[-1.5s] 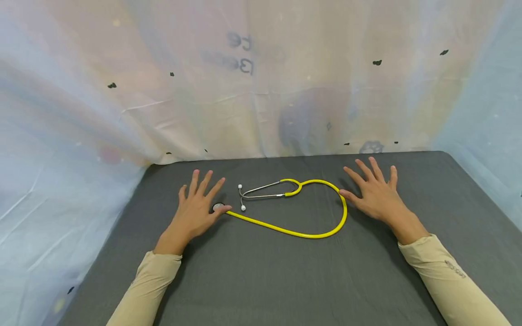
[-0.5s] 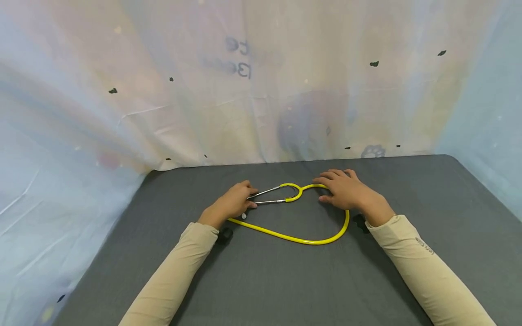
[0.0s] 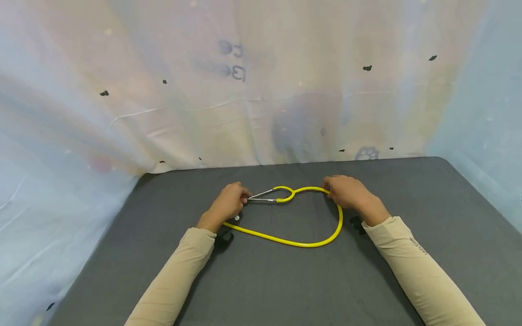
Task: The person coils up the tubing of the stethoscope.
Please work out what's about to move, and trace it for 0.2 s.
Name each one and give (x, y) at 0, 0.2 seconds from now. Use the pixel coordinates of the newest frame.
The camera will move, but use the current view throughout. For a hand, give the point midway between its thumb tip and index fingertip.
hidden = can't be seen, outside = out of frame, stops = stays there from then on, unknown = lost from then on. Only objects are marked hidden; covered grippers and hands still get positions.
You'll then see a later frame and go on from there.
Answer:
yellow stethoscope: (293, 194) (293, 183)
right hand: (322, 193) (323, 181)

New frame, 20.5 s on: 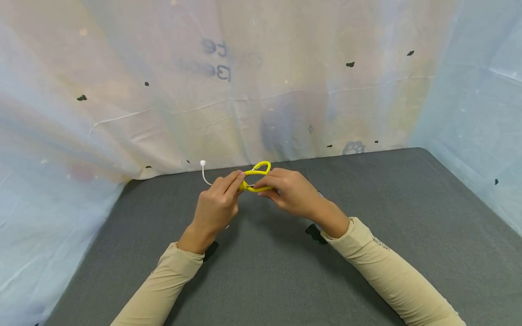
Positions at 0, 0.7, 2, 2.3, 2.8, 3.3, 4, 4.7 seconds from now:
yellow stethoscope: (254, 177) (259, 192) (262, 184) (252, 175) (243, 168) (234, 163) (244, 170) (252, 174)
left hand: (239, 180) (248, 191) (250, 189) (238, 179) (230, 171) (218, 165) (226, 170) (238, 178)
right hand: (254, 194) (257, 191) (265, 176) (264, 176) (255, 185) (251, 191) (248, 193) (263, 167)

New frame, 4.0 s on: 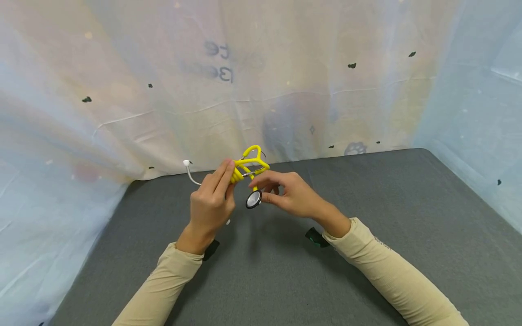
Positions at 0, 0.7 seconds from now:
left hand: (228, 170) (241, 178)
right hand: (251, 194) (266, 167)

